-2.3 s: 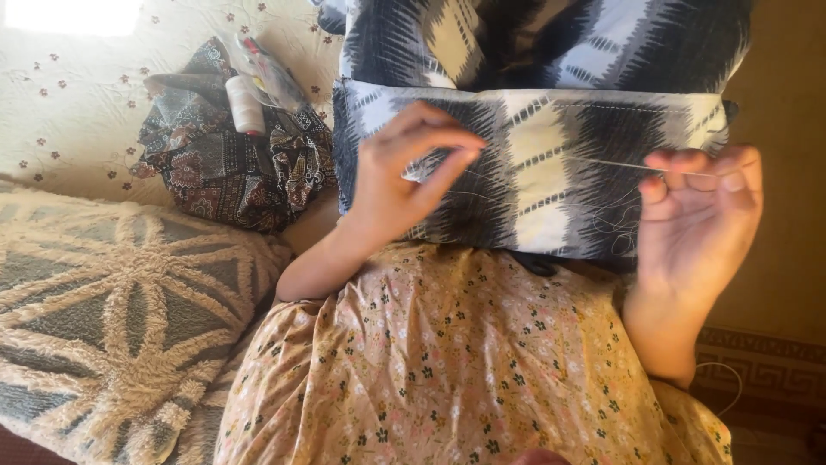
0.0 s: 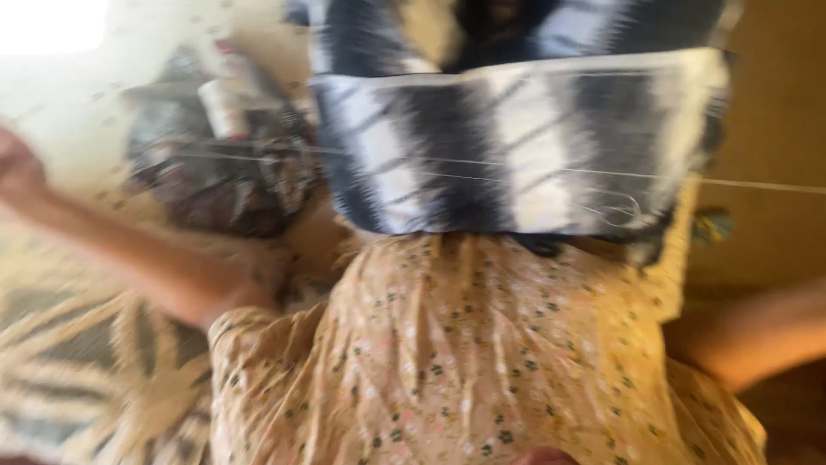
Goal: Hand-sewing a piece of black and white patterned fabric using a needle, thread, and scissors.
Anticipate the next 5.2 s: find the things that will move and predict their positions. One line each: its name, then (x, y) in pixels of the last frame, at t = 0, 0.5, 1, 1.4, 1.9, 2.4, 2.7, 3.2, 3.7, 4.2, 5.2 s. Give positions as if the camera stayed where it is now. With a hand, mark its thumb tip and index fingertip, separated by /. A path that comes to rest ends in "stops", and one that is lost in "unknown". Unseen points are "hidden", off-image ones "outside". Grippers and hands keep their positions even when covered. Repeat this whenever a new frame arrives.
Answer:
white thread with needle: hidden (350, 150) (501, 161) (449, 181) (484, 181) (448, 181) (466, 193) (434, 177) (438, 185) (424, 187) (404, 189)

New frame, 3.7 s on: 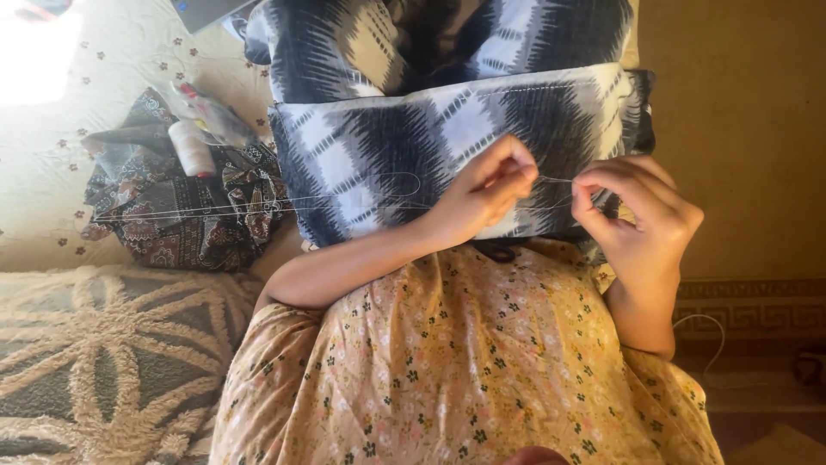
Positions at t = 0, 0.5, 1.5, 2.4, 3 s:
white thread with needle: (400, 196) (386, 198) (368, 201) (367, 189) (361, 189)
left hand: (532, 173)/(527, 182) (510, 166)/(504, 172) (498, 162)/(495, 166) (519, 197)/(527, 188) (512, 201)/(519, 199)
right hand: (579, 170)/(578, 188) (564, 172)/(566, 144) (557, 186)/(555, 192) (528, 182)/(528, 180) (529, 188)/(534, 175)

